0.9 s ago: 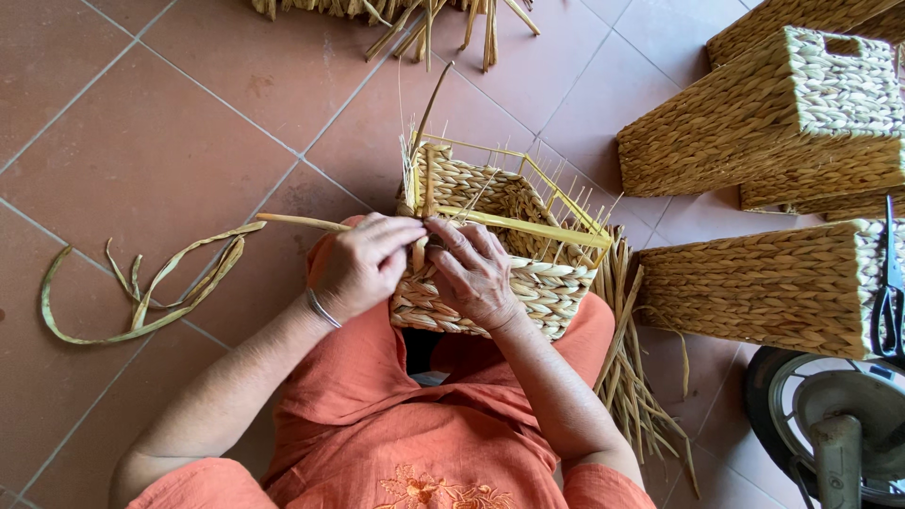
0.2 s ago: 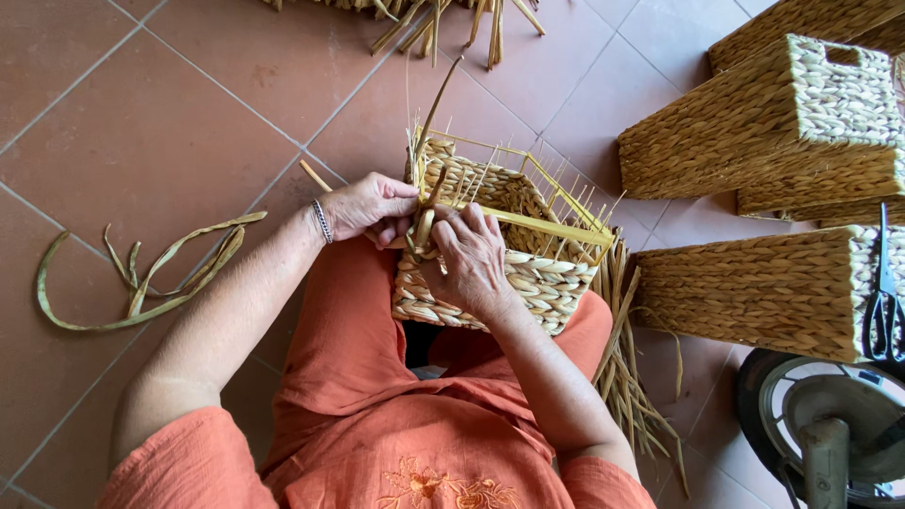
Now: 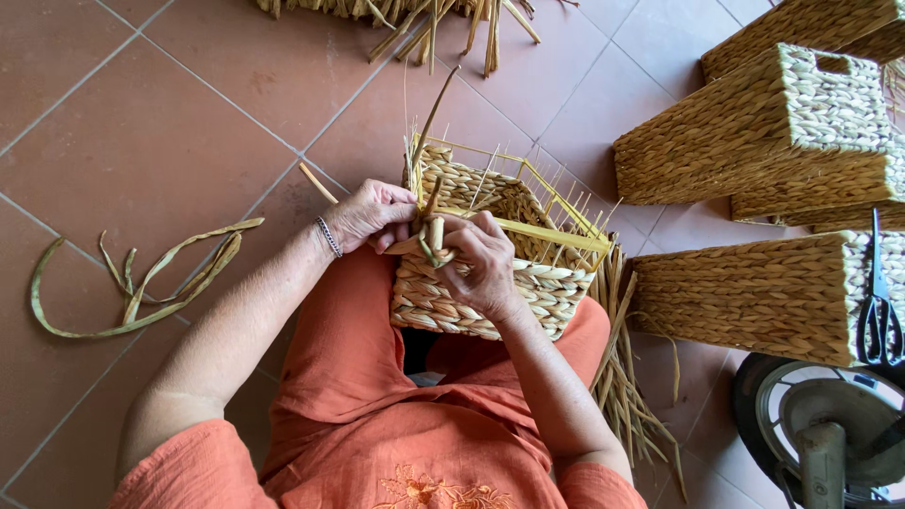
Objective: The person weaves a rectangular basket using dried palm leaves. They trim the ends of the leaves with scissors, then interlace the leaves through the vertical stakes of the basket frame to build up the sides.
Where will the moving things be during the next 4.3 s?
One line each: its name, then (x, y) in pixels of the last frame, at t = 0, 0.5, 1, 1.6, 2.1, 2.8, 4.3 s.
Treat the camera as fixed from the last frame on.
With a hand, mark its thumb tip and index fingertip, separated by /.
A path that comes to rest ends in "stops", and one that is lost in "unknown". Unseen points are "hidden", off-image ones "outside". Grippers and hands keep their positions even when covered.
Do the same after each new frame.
dried palm leaf weaving strand: (372, 226) (387, 233) (388, 233) (382, 245) (382, 250) (383, 248) (382, 256)
left hand: (418, 206)/(420, 219) (357, 178)/(355, 183) (385, 180)/(387, 169) (415, 208)/(423, 211) (416, 206)/(424, 206) (399, 197)/(402, 200) (390, 232)/(388, 226)
right hand: (439, 257)/(443, 246) (450, 218)/(458, 220) (454, 218)/(458, 205) (433, 240)/(427, 215) (446, 225)/(446, 214) (468, 218)/(480, 195) (422, 213)/(422, 202)

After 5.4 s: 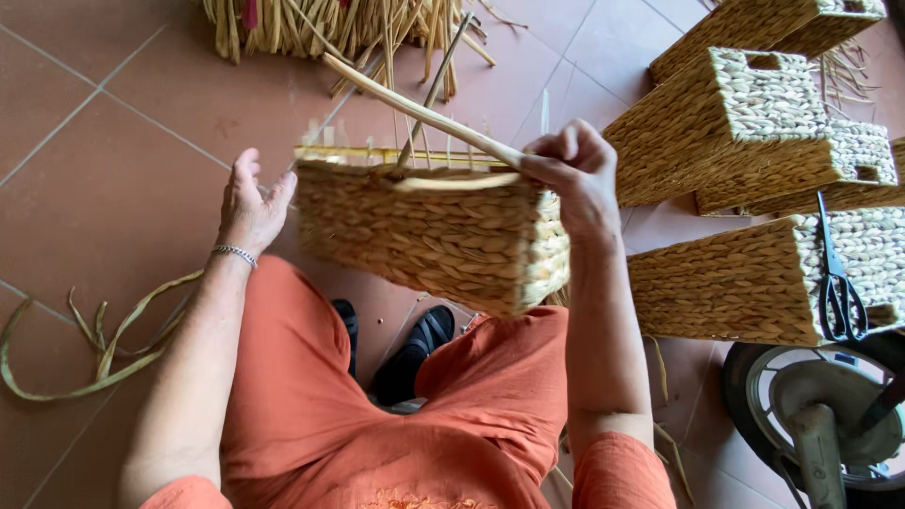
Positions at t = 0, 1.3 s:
unfinished woven rectangular basket: (431, 230) (399, 205)
dried palm leaf weaving strand: (428, 117) (472, 180)
left hand: (289, 174)/(249, 149) (477, 207)/(484, 205)
right hand: (531, 160)/(568, 160) (517, 193)/(520, 185)

